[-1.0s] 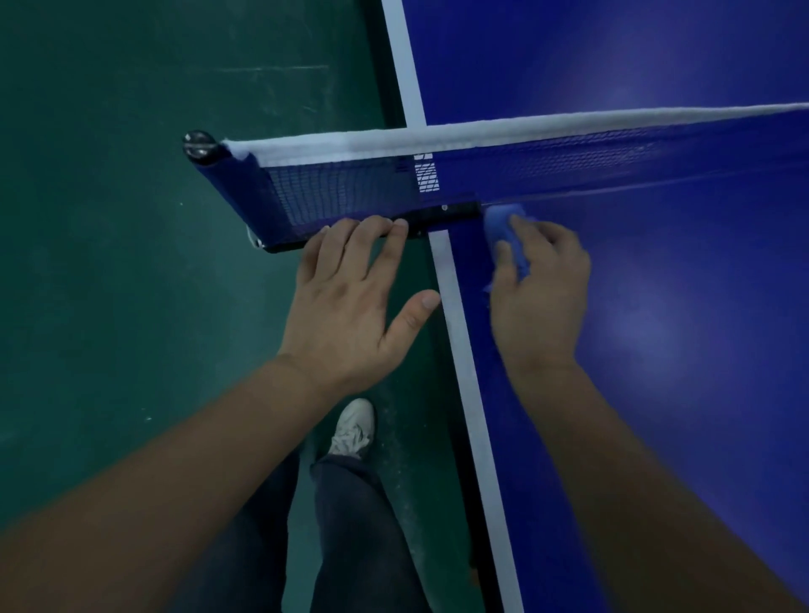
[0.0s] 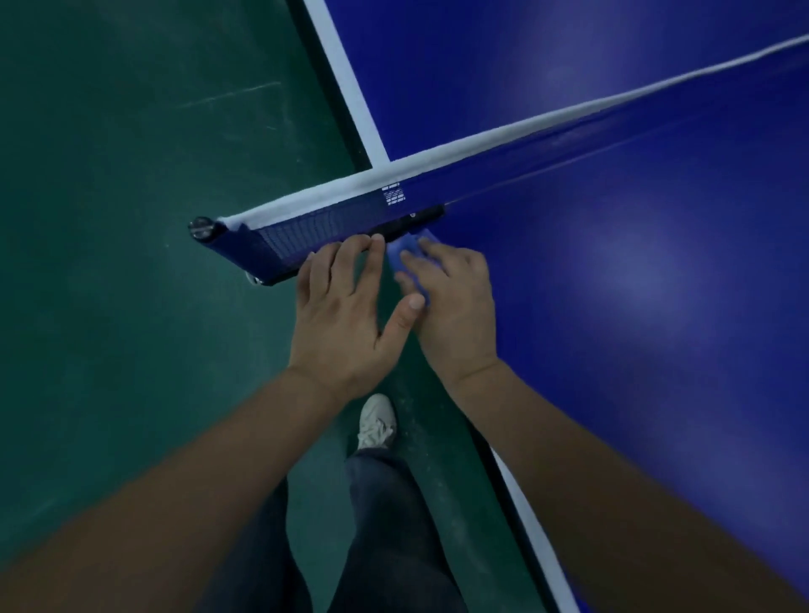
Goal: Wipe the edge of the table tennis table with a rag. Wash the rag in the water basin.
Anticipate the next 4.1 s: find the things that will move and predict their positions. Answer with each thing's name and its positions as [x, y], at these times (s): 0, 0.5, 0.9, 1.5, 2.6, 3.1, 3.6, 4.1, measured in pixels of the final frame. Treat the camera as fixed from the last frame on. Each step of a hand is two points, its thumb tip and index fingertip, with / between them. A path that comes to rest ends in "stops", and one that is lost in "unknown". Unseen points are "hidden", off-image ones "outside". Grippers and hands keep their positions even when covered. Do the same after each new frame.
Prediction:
blue rag: [412, 257] [439, 497] outside outside outside outside outside outside
left hand: [413, 288]/[371, 243] [379, 428]/[386, 368] outside outside outside outside outside outside
right hand: [403, 279]/[410, 263] [445, 483]/[454, 456] outside outside outside outside outside outside

